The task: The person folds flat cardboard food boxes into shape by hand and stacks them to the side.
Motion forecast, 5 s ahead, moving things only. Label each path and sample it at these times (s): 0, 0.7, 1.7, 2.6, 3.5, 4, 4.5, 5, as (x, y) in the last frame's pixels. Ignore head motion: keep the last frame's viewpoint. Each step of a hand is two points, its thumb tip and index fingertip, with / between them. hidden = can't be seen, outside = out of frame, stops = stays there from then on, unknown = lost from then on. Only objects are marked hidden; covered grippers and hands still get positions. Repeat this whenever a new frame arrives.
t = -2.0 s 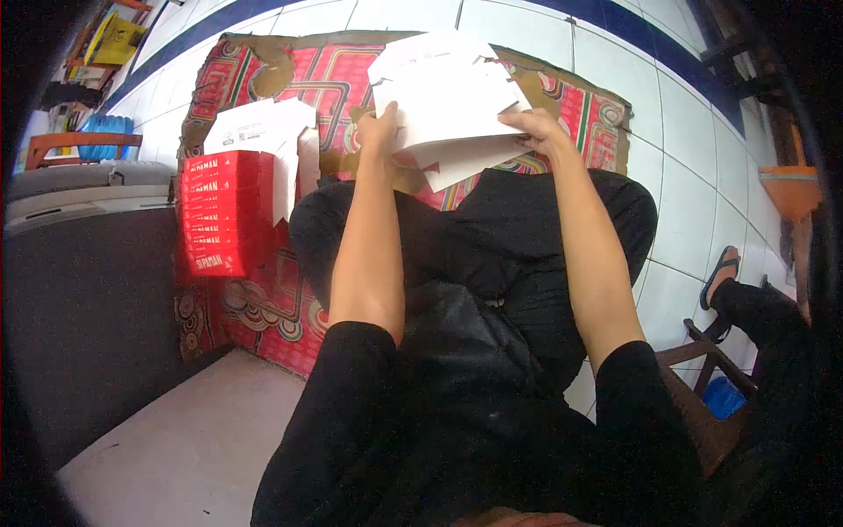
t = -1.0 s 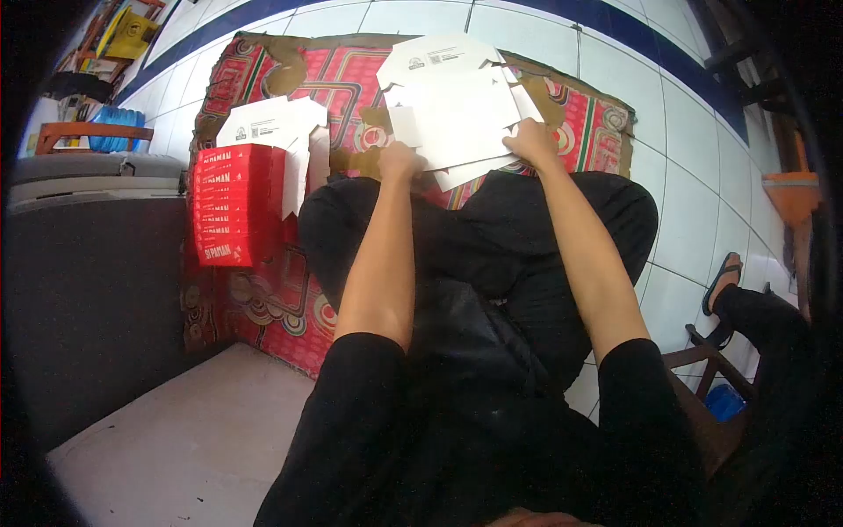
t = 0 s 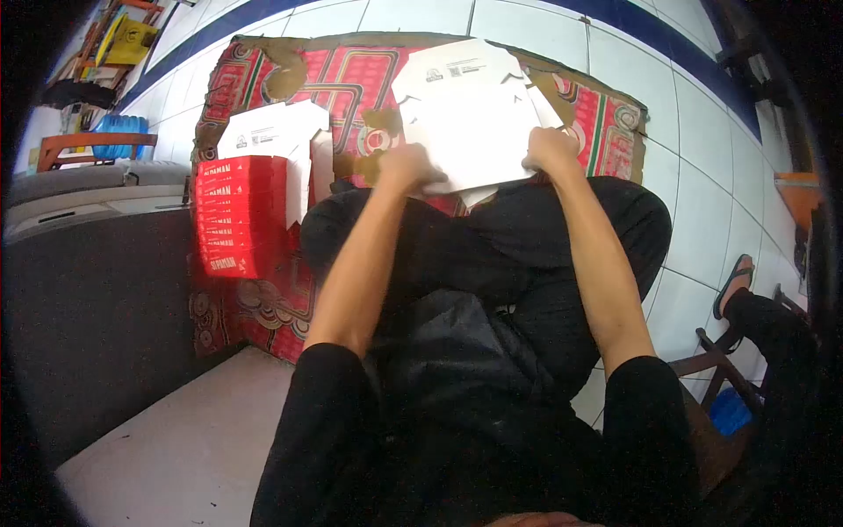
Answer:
stack of flat white box blanks: (466, 119) (475, 128) (474, 119) (475, 126) (478, 128) (451, 120) (482, 112) (488, 111)
left hand: (435, 173)/(418, 172) (415, 121)/(402, 120) (417, 107)/(422, 106) (423, 120)/(412, 118) (443, 115)/(443, 111) (404, 126)/(394, 126) (420, 132)/(428, 119) (447, 127)/(445, 122)
right hand: (529, 147)/(535, 144) (518, 94)/(532, 98) (513, 86)/(515, 86) (515, 102)/(531, 100) (498, 99)/(502, 98) (478, 107)/(480, 82) (486, 184)/(487, 162) (492, 170)/(489, 158)

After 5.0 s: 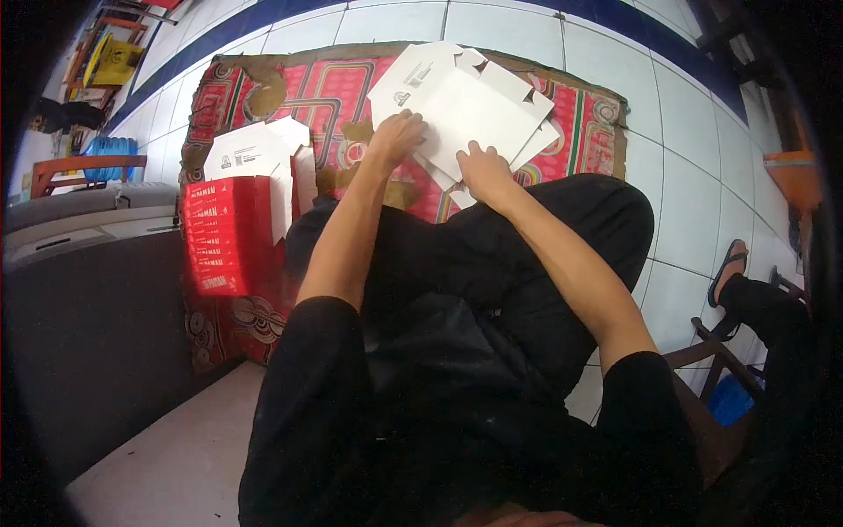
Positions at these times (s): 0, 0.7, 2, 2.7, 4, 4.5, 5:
stack of flat white box blanks: (464, 116) (444, 132) (437, 128) (429, 114) (427, 124) (327, 146) (327, 146)
red and white cardboard food box: hidden hidden hidden hidden hidden (427, 128) (437, 109)
left hand: (424, 135)/(422, 130) (414, 184)/(416, 161) (410, 121)/(410, 128) (431, 100)/(425, 108) (389, 89)/(371, 85) (465, 192)/(463, 158) (457, 142)/(460, 140)
right hand: (470, 175)/(467, 163) (498, 133)/(521, 125) (482, 118)/(494, 119) (437, 107)/(450, 109) (463, 118)/(483, 110) (569, 66)/(531, 23) (482, 136)/(476, 119)

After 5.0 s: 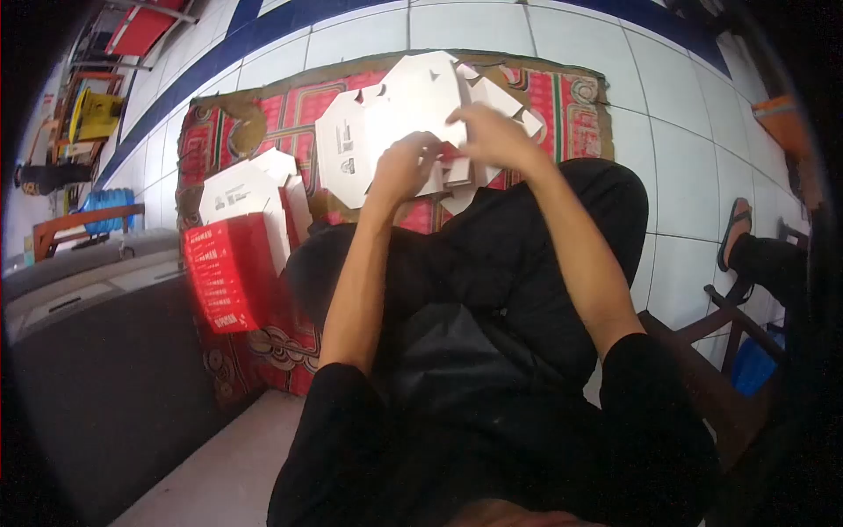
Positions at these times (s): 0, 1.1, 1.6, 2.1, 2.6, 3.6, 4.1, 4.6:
red and white cardboard food box: (411, 121) (414, 111) (400, 127) (364, 86) (358, 131) (363, 98) (404, 86) (371, 131)
left hand: (437, 151)/(440, 148) (400, 137)/(403, 131) (424, 155)/(422, 143) (366, 112)/(357, 104) (398, 119)/(386, 105) (396, 113)/(351, 83) (425, 134)/(407, 100) (407, 118)/(392, 100)
right hand: (460, 140)/(452, 124) (440, 107)/(445, 97) (437, 141)/(435, 129) (402, 151)/(405, 113) (427, 122)/(418, 106) (408, 152)/(412, 101) (461, 94)/(467, 62) (440, 107)/(441, 96)

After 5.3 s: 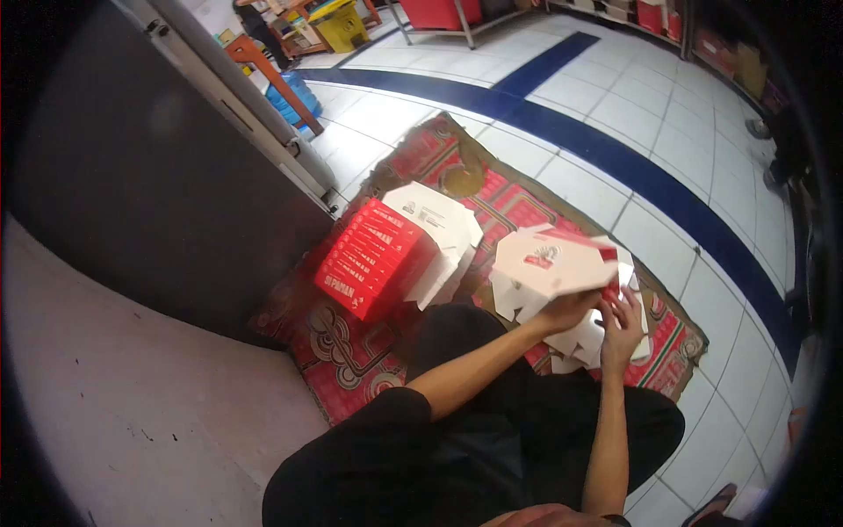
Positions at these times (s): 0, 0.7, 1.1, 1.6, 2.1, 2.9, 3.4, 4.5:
red and white cardboard food box: (560, 263) (607, 286) (606, 280) (594, 285) (557, 201) (490, 200) stops
red and white cardboard food box: hidden hidden hidden hidden hidden (576, 286) (587, 272) (604, 271)
left hand: (600, 295)/(604, 285) (590, 303)/(608, 288) (586, 281)/(587, 276) (586, 294)/(589, 287) (562, 232)/(564, 221) (563, 330)/(571, 317) (584, 286)/(586, 282) (592, 282)/(603, 273)
right hand: (605, 304)/(609, 291) (624, 300)/(624, 289) (629, 298)/(628, 288) (601, 306)/(605, 292) (593, 309)/(607, 295) (595, 319)/(595, 321) (629, 300)/(634, 297) (622, 302)/(628, 292)

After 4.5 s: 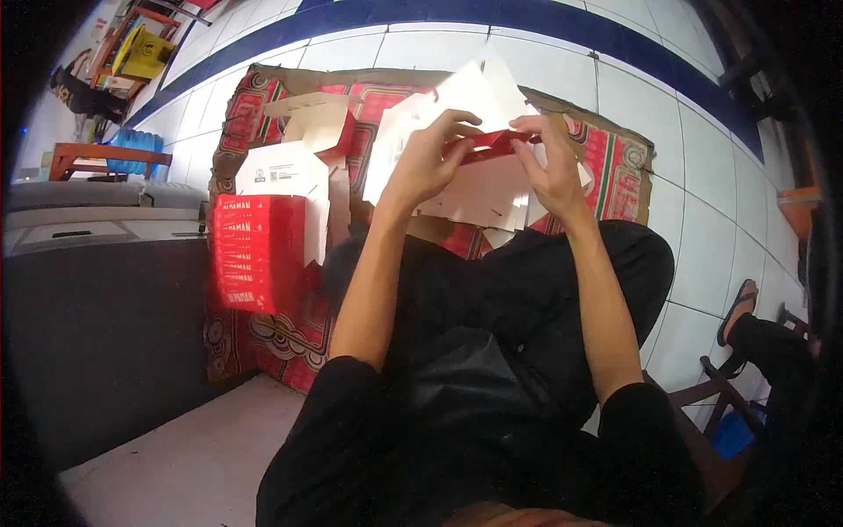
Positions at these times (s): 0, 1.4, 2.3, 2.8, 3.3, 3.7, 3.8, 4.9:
red and white cardboard food box: (477, 121) (484, 135) (420, 147) (422, 147) (410, 151) (469, 139) (431, 164) (416, 161)
left hand: (469, 141)/(476, 124) (479, 170)/(480, 150) (480, 158)/(476, 134) (464, 148)/(455, 151) (472, 162)/(464, 151) (502, 194)/(486, 158) (461, 151)/(441, 131) (489, 173)/(472, 143)
right hand: (520, 145)/(520, 130) (503, 162)/(501, 153) (503, 151)/(504, 143) (487, 179)/(484, 170) (480, 206)/(477, 148) (520, 162)/(517, 137) (499, 170)/(482, 151) (492, 164)/(487, 147)

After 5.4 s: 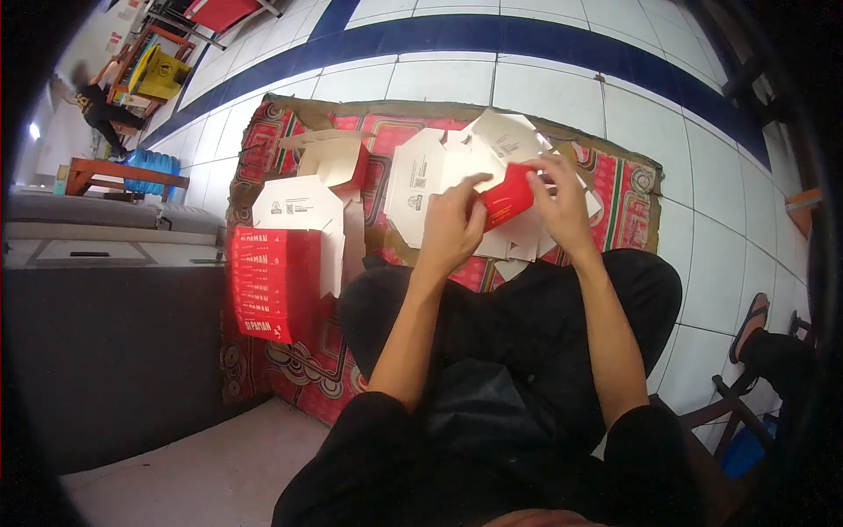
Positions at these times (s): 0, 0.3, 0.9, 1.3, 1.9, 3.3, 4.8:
red and white cardboard food box: (501, 178) (485, 178) (486, 178) (487, 178) (455, 168) (328, 134) (328, 134)
left hand: (481, 201)/(486, 183) (481, 196)/(479, 186) (478, 198)/(480, 189) (479, 198)/(484, 189) (392, 164)/(403, 151) (491, 230)/(484, 208) (474, 203)/(473, 197)
right hand: (534, 173)/(531, 160) (519, 189)/(514, 175) (511, 193)/(516, 182) (509, 195)/(507, 184) (498, 214)/(495, 175) (518, 186)/(524, 186) (514, 195)/(518, 190)

